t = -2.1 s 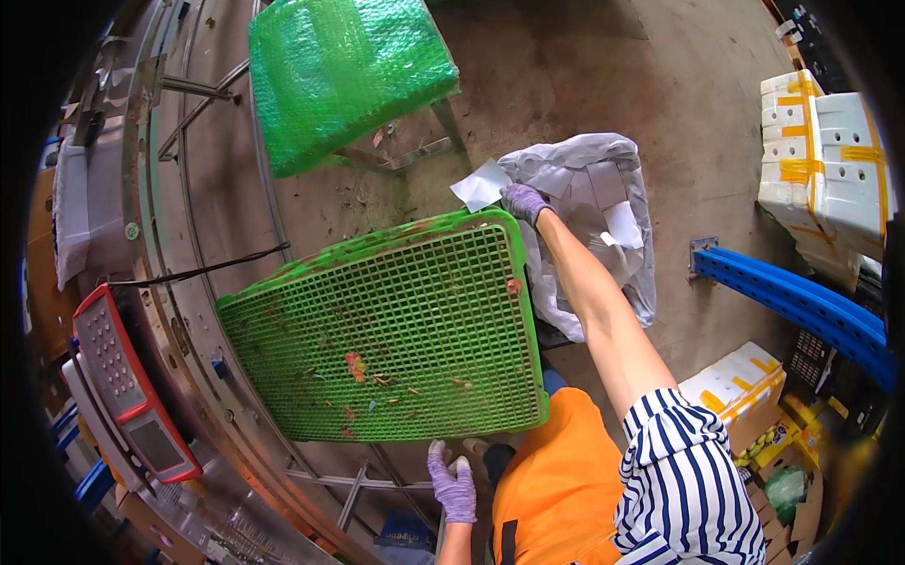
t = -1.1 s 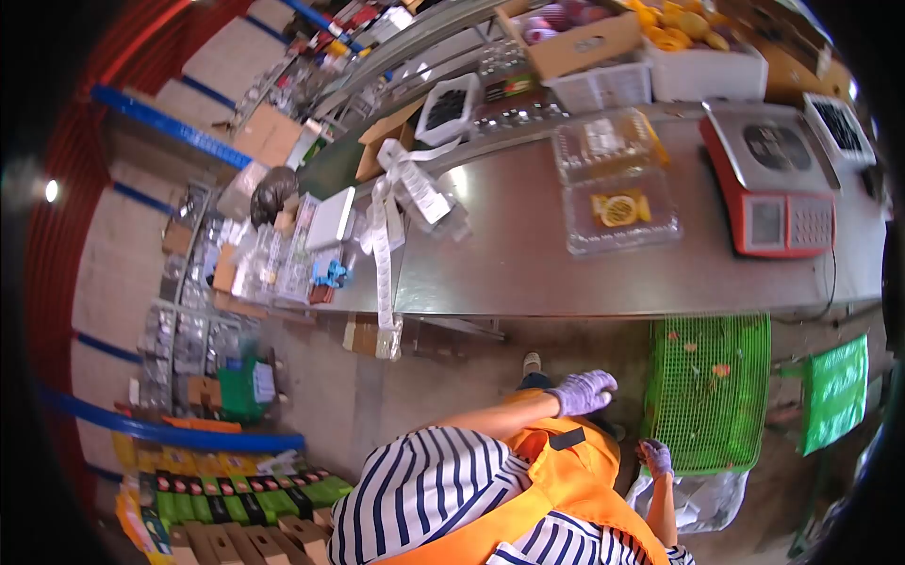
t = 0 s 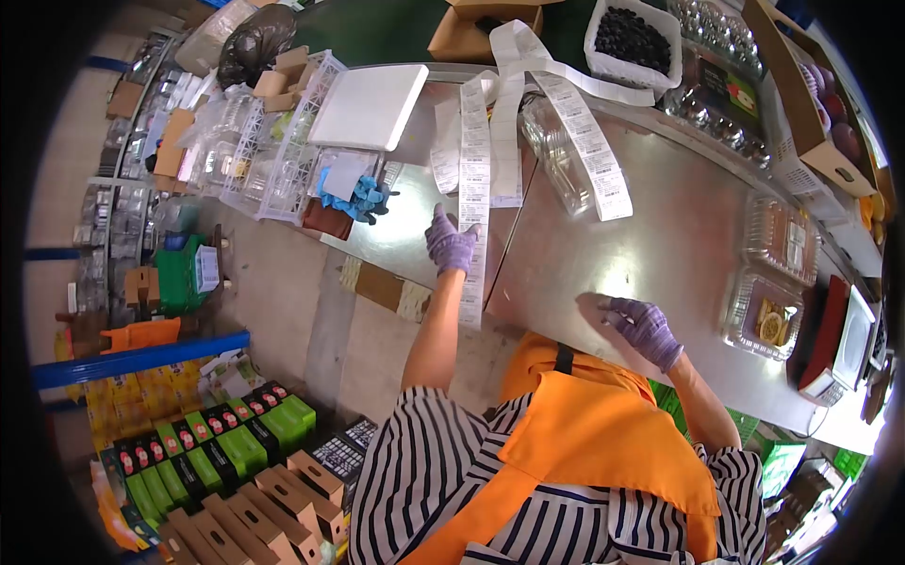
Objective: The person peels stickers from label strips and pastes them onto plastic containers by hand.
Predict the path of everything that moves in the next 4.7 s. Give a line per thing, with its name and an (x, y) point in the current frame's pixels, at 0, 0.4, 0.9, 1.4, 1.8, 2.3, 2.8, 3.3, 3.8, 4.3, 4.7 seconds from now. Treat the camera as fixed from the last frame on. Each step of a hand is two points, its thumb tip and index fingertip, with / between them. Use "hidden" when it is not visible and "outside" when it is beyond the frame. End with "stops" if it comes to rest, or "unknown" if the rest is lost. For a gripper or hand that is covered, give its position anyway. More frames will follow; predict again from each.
long white label strip: (475, 191) (633, 167) (775, 170) (857, 301) (756, 215) (673, 209) (799, 331) (724, 135) (644, 205) (711, 194) (657, 213)
long white label strip: (573, 120) (573, 120) (573, 120) (573, 120) (539, 108) (565, 104) (575, 159) (557, 164) (545, 183) stops
stack of small clear clamshell containers: (556, 158) (556, 158) (556, 158) (563, 154) (579, 158) (626, 223) (694, 277) stops
left hand: (478, 231)/(438, 209) (625, 241)/(630, 218) (554, 230)/(556, 222) (584, 179)/(569, 161) (544, 166)/(544, 165) (595, 209)/(596, 211) (554, 244)/(554, 242) (508, 224)/(499, 212) (612, 314)/(619, 303) (586, 265)/(594, 258) (601, 278)/(602, 271)
right hand: (612, 317)/(606, 307) (661, 244)/(649, 225) unknown

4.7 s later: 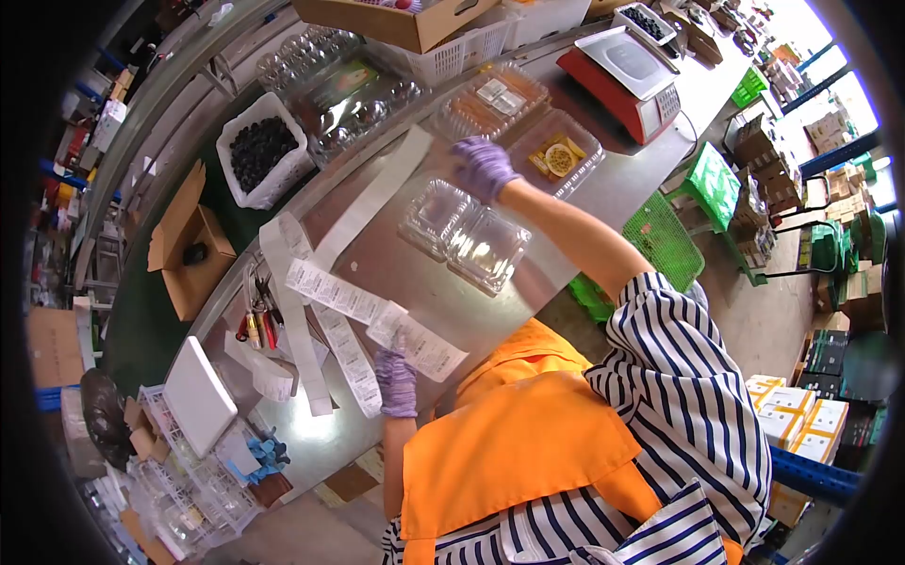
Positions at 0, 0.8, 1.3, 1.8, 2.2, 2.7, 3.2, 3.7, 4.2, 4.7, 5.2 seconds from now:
long white label strip: (332, 290) (353, 249) (358, 229) (345, 250) (354, 260) (360, 267) (342, 254) (399, 271) (351, 238) (345, 214) (373, 243)
left hand: (401, 334)/(401, 325) (442, 238)/(439, 240) (417, 225)/(421, 230) (418, 261)/(429, 274) (449, 303)/(441, 303) (346, 283)/(337, 291) (354, 260)/(346, 259) (374, 278)/(388, 282) (321, 241)/(316, 240) (270, 222)/(273, 221) (394, 236)/(392, 241)
right hand: (455, 166)/(454, 155) (512, 155)/(513, 136) (474, 240)/(449, 211) (466, 260)/(450, 246) (463, 197)/(462, 190) (491, 228)/(497, 211) (487, 227)/(479, 194) (453, 271)/(444, 264) (463, 277)/(459, 274) (406, 239)/(397, 236) (430, 242)/(408, 214)

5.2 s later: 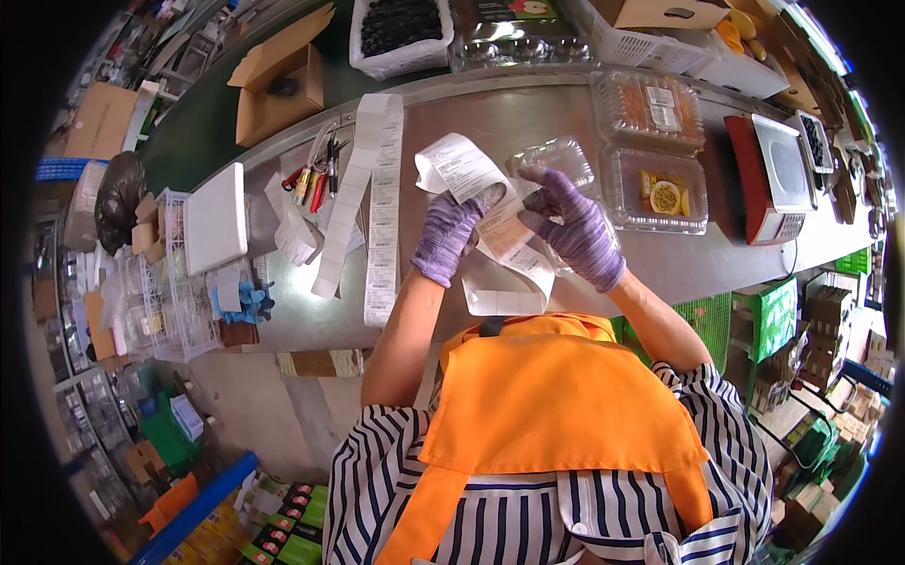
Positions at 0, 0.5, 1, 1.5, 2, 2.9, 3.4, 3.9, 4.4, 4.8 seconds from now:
long white label strip: (474, 184) (486, 203) (484, 213) (484, 222) (484, 225) (478, 229) (506, 222) (493, 217) (477, 187) (448, 171)
small clear clamshell container: (559, 177) (559, 177) (559, 177) (559, 177) (569, 206) (667, 179) (677, 172) (682, 185) stops
left hand: (498, 189)/(492, 190) (462, 195)/(462, 200) (529, 236)/(533, 228) (530, 270)/(526, 265) (513, 254)/(514, 255) (500, 250)/(507, 233) (502, 187)/(524, 190) (498, 208)/(494, 205) (400, 149)/(412, 157) (502, 257)/(484, 249)
right hand: (530, 218)/(526, 178) (566, 192)/(566, 177) (565, 157)/(579, 131) (610, 225)/(609, 214) (619, 215)/(609, 217) (679, 206)/(671, 198) (695, 182)/(709, 157) (538, 229)/(530, 196) (570, 169)/(575, 164) (558, 172)/(574, 156)

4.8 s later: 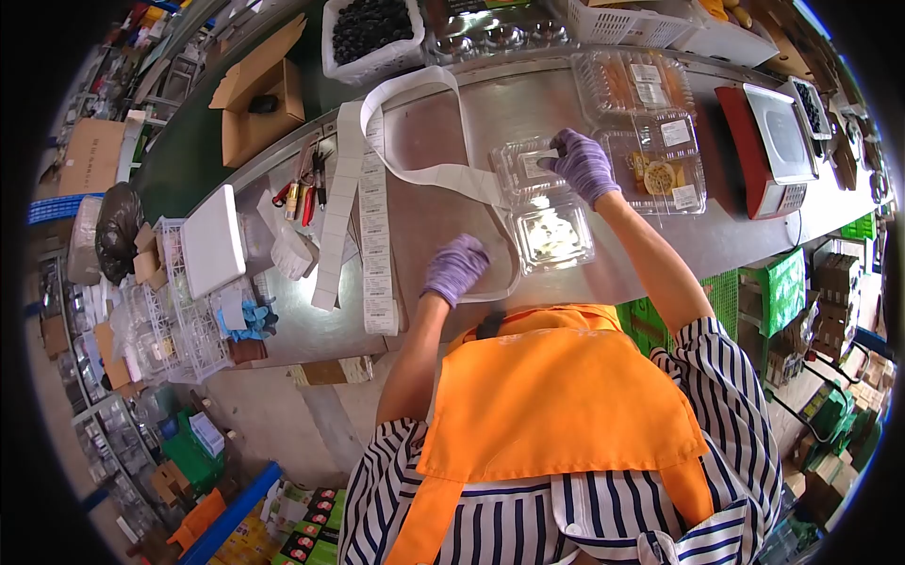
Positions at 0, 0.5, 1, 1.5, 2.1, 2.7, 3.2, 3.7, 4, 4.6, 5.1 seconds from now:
long white label strip: (431, 172) (436, 192) (418, 194) (422, 189) (431, 181) (440, 183) (447, 183) (445, 184) (447, 181) (473, 169) (486, 166)
small clear clamshell container: (674, 162) (674, 162) (674, 162) (674, 162) (674, 162) (674, 162) (674, 162) (674, 162) (687, 169) (673, 133) (690, 189)
small clear clamshell container: (542, 202) (542, 202) (542, 202) (542, 202) (542, 202) (549, 207) (556, 196) (687, 156) (690, 166) (678, 129) (695, 184)
left hand: (494, 255)/(476, 248) (462, 213)/(461, 228) (473, 222)/(474, 239) (480, 231)/(480, 241) (511, 270)/(513, 257) (510, 264)/(511, 255) (508, 260)/(512, 254) (509, 257)/(508, 249) (519, 249)/(515, 238) (626, 194)/(617, 212) (612, 217)/(612, 199)
right hand: (543, 163)/(558, 144) (506, 224)/(499, 191) (514, 246)/(506, 231) (526, 248)/(522, 234) (568, 225)/(581, 198) (604, 209)/(598, 210) (599, 228)/(591, 224) (704, 186)/(711, 175) (706, 188)/(709, 186) (700, 145)/(698, 140) (721, 200)/(715, 196)

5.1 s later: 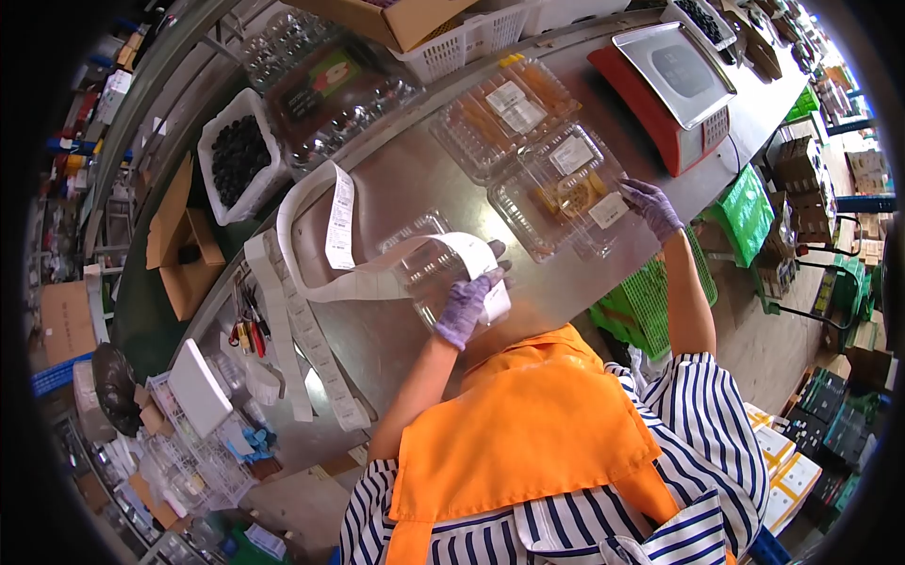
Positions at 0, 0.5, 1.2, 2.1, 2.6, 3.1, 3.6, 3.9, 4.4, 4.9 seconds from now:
long white label strip: (361, 280) (363, 296) (352, 309) (355, 303) (357, 300) (351, 303) (353, 333) (360, 304) (348, 263) (343, 256)
small clear clamshell container: (587, 188) (598, 180) (576, 176) (608, 172) (569, 174) (554, 176) stops
small clear clamshell container: (587, 185) (599, 181) (575, 177) (608, 172) (569, 171) (554, 173) stops
left hand: (497, 274)/(496, 250) (418, 313)/(439, 297) (395, 334)/(399, 324) (408, 332)/(407, 316) (407, 321)/(413, 315) (420, 320)/(423, 318) (404, 341)/(406, 339) (409, 368)/(401, 365) (320, 215)/(313, 216) (357, 305)/(336, 272)
right hand: (625, 184)/(619, 180) (609, 229)/(603, 220) (595, 231)/(606, 224) (631, 224)/(612, 218) (618, 180)/(613, 177) (440, 333)/(419, 293) (441, 362)/(433, 354) (474, 300)/(475, 292) (465, 315)/(471, 288) (396, 264)/(397, 255)

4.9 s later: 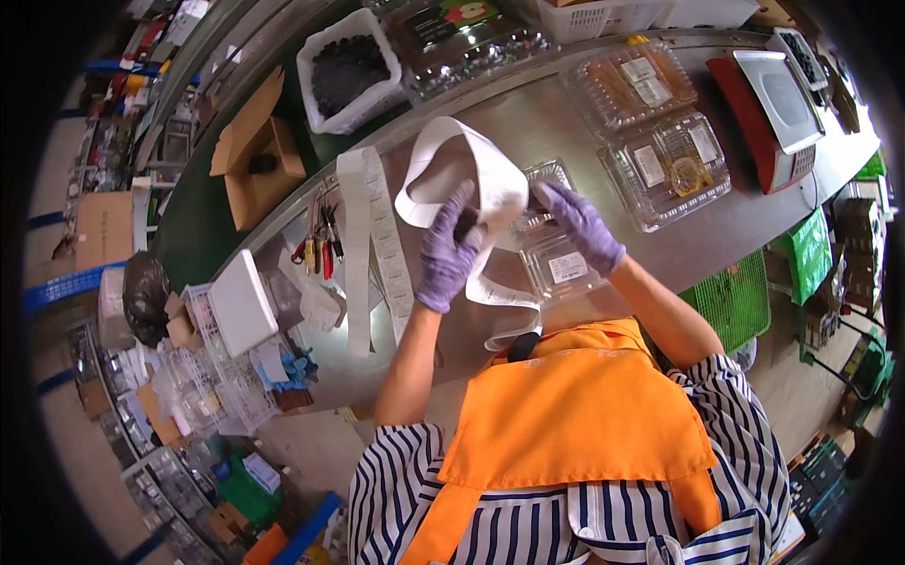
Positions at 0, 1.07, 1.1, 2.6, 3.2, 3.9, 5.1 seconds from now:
long white label strip: (481, 177) (463, 266) (458, 269) (484, 253) (490, 254) (492, 252) (507, 248)
small clear clamshell container: (554, 237) (554, 237) (554, 237) (554, 237) (555, 233) (562, 236) (687, 161)
left hand: (482, 231)/(468, 192) (438, 251)/(440, 244) (429, 248)/(431, 240) (526, 293)/(518, 277) (524, 299)/(520, 286) (518, 297)/(519, 292) (510, 267)/(519, 264)
right hand: (543, 196)/(536, 189) (548, 230)/(541, 219) (555, 214)/(547, 201) (598, 243)/(599, 223) (606, 238)/(601, 235) (606, 231)/(599, 237) (673, 183)/(656, 179)

